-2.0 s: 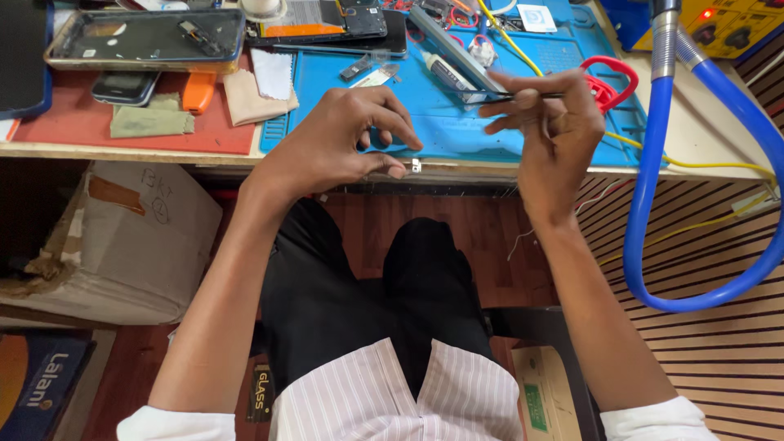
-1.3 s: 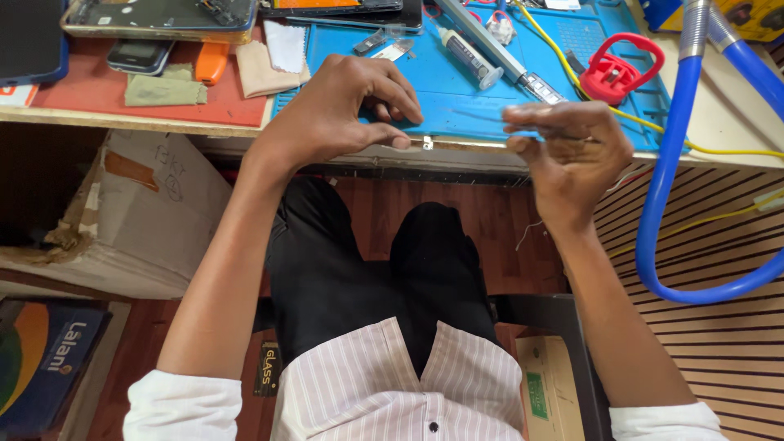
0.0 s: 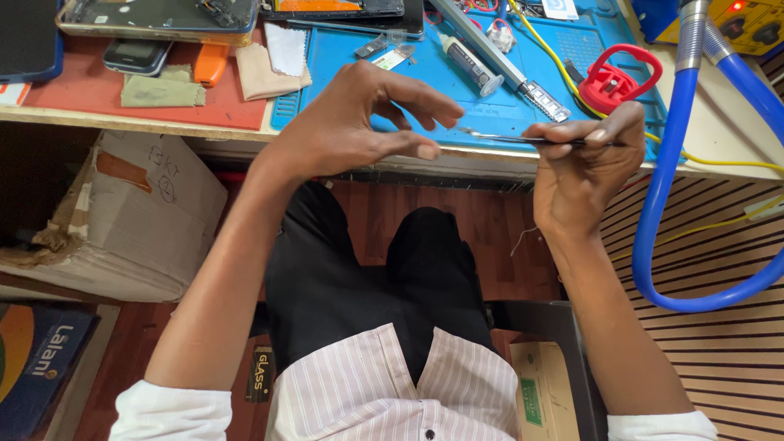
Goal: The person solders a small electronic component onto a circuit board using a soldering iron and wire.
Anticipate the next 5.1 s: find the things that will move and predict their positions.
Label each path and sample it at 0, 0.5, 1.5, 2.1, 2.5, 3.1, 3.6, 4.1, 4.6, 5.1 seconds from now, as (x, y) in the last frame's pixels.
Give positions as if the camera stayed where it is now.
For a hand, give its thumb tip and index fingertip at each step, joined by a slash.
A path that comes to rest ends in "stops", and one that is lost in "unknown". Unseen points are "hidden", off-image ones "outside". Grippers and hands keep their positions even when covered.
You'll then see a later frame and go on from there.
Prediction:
black tweezers: (534, 140) (541, 147) (515, 108) (508, 111) (506, 110) (503, 112) (484, 119) (477, 111) (493, 110) (493, 110)
small circuit board: (464, 130) (471, 141) (433, 114) (432, 118) (433, 120) (433, 124) (438, 111) stops
flux syringe: (469, 64) (469, 64) (469, 64) (469, 64) (469, 64) (469, 64) (469, 64) (469, 64) (469, 64) (486, 64)
left hand: (441, 155)/(461, 113) (458, 142)/(467, 125) (416, 114)/(426, 96) (417, 115)/(427, 97) (420, 114)/(427, 99) (427, 111)/(426, 101) (430, 102)/(425, 95) (427, 98)/(425, 84) (427, 113)/(426, 86) (464, 93)/(460, 21)
right hand: (555, 128)/(596, 135) (553, 134)/(594, 137) (507, 105)/(520, 106) (495, 109)/(511, 102) (495, 108)/(508, 101) (492, 108)/(507, 102) (466, 133)/(478, 110) (461, 129)/(473, 111) (471, 83)/(499, 54) (508, 62)/(534, 27)

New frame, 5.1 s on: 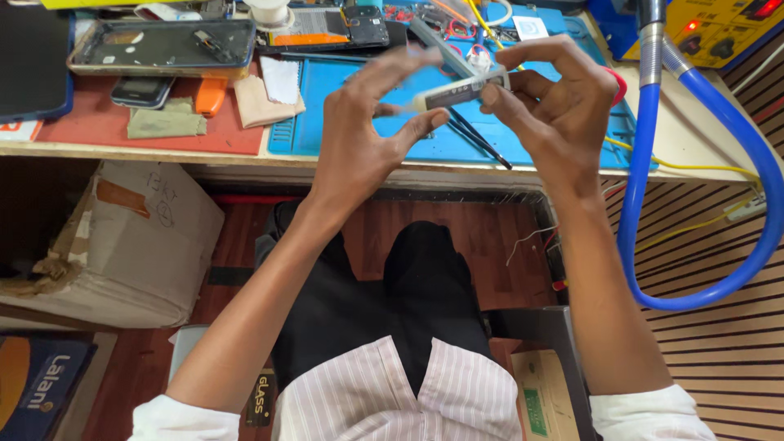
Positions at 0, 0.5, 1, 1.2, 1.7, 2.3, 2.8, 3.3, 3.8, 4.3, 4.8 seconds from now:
flux syringe: (462, 92) (473, 112) (489, 123) (505, 108) (508, 107) (507, 111) (493, 119) (493, 120) (484, 129) (476, 139) (490, 127)
left hand: (444, 118)/(437, 57) (459, 138)/(460, 102) (467, 156)/(475, 113) (423, 112)/(416, 82) (413, 137)/(406, 129) (413, 128)/(412, 119) (413, 137)/(409, 124) stops
right hand: (482, 90)/(503, 59) (477, 117)/(497, 98) (482, 128)/(494, 113) (499, 110)/(520, 104) (483, 110)/(522, 101) (482, 114)/(523, 113) (471, 121)/(507, 121) (471, 122)/(506, 123) (465, 128)/(497, 134) (454, 139)/(474, 138) (464, 129)/(502, 137)

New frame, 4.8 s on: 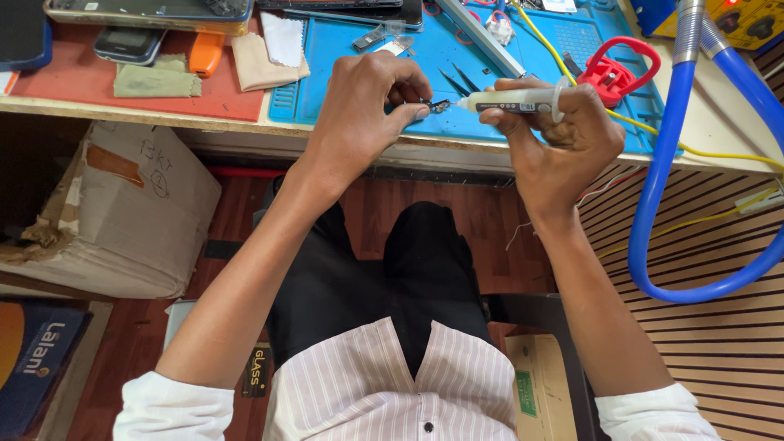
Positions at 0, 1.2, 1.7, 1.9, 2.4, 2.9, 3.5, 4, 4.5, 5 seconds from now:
flux syringe: (514, 100) (546, 46) (508, 74) (501, 83) stops
red and yellow soldering iron: hidden (579, 278) (579, 278) (579, 278) (579, 278) (579, 278) (553, 282) (532, 286) (535, 266) hidden
left hand: (427, 106)/(425, 95) (431, 105)/(430, 89) (517, 106)/(515, 94) (582, 215)/(586, 195) (634, 276)/(644, 270) (624, 270)/(629, 249) (625, 289)/(636, 266) (585, 232)/(598, 237) (597, 227)/(601, 253) (502, 239)/(515, 249)
right hand: (487, 100)/(529, 111) (555, 65)/(570, 60) (564, 84)/(604, 76) outside (752, 231)/(748, 219) (720, 247)/(727, 225) (698, 250)/(688, 241) (660, 328)/(658, 340) (576, 266)/(567, 246) (551, 243)/(553, 229)

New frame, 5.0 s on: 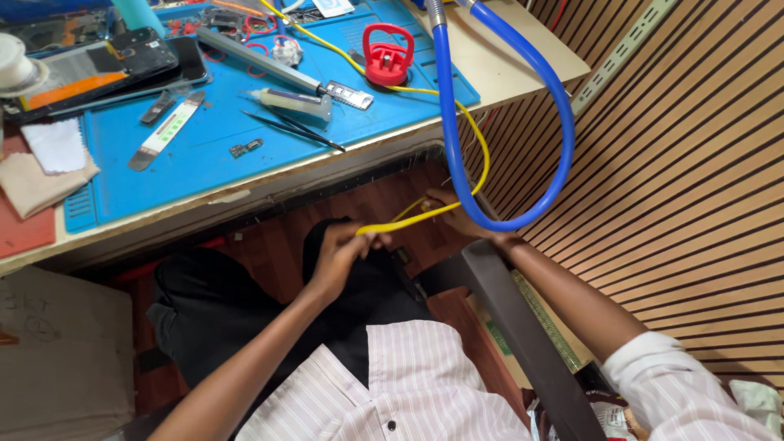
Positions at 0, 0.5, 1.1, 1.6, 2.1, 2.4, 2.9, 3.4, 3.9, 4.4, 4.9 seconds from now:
red and yellow soldering iron: hidden hidden (398, 226) (363, 32) (358, 5) (327, 24) (321, 31) (320, 35) stops
left hand: (369, 235)/(386, 237) (341, 307)/(348, 304) (251, 403)/(251, 349) (18, 138)/(55, 151) outside outside (5, 113)/(31, 91) (7, 108)/(25, 103) (27, 123)/(24, 98) (24, 101)/(31, 97) (3, 75)/outside
right hand: (431, 210)/(428, 197) (413, 227)/(408, 217) (437, 235)/(433, 228) (396, 52)/(388, 37) (388, 18)/(382, 8) (358, 23)/(348, 31) (345, 26)/(344, 36) (346, 29)/(350, 43) stops

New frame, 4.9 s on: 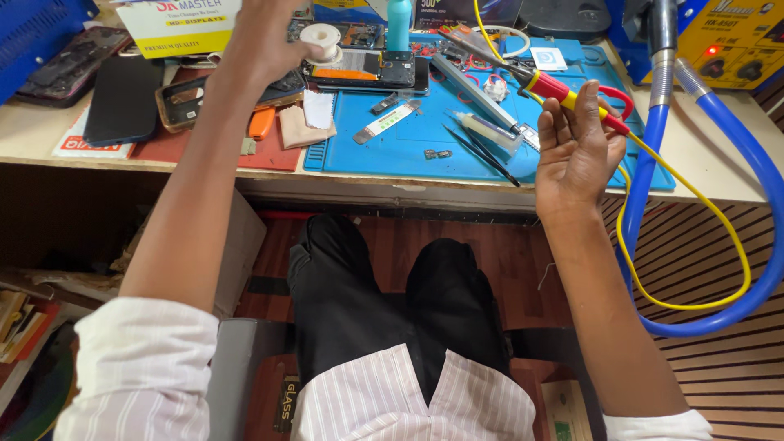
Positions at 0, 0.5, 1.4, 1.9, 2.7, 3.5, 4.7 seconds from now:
white solder wire spool: (320, 43) (348, 50) stops
dark phone case with amber rim: (211, 98) (211, 98) (220, 100) stops
small white cloth: (318, 109) (318, 109) (318, 109) (318, 109) (318, 109) (328, 114) (337, 113)
left hand: (316, 49)/(307, 7) (298, 44)/(294, 28) (324, 101)/(302, 65) (307, 83)/(307, 68) (314, 96)/(315, 87) (322, 101)/(322, 97) (329, 96)/(339, 85)

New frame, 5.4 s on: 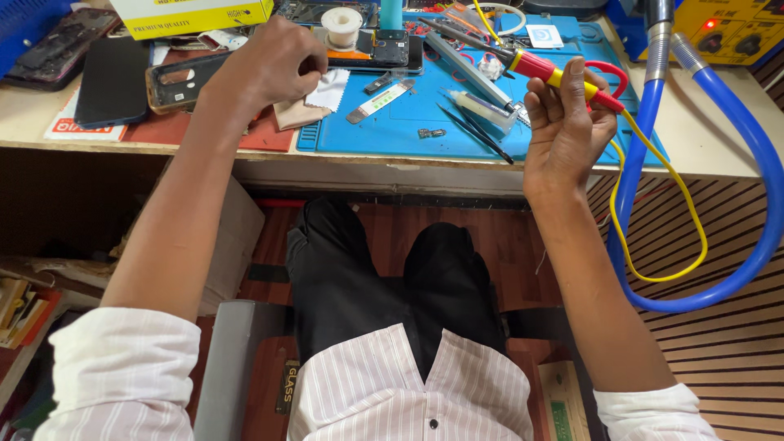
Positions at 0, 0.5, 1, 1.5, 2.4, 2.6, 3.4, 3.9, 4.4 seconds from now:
red and yellow soldering iron: (533, 65) (532, 67) (528, 50) (515, 42) (481, 59) (474, 60) (482, 57) (485, 58) (497, 46)
small white cloth: (328, 89) (330, 63) (325, 68) (312, 69) stops
left hand: (311, 74)/(320, 66) (311, 45)/(309, 42) (310, 63)/(310, 52) (433, 117)/(437, 107) (446, 122)/(470, 103) (448, 126)/(465, 108) (425, 127)/(424, 130) (422, 124)/(421, 129) (420, 122)/(434, 126)
right hand: (581, 64)/(572, 71) (579, 68)/(575, 72) (557, 79)/(561, 60) (437, 121)/(455, 95) (480, 108)/(485, 99) (468, 118)/(471, 113) (420, 136)/(430, 124) (435, 121)/(445, 120) (428, 118)/(442, 112)

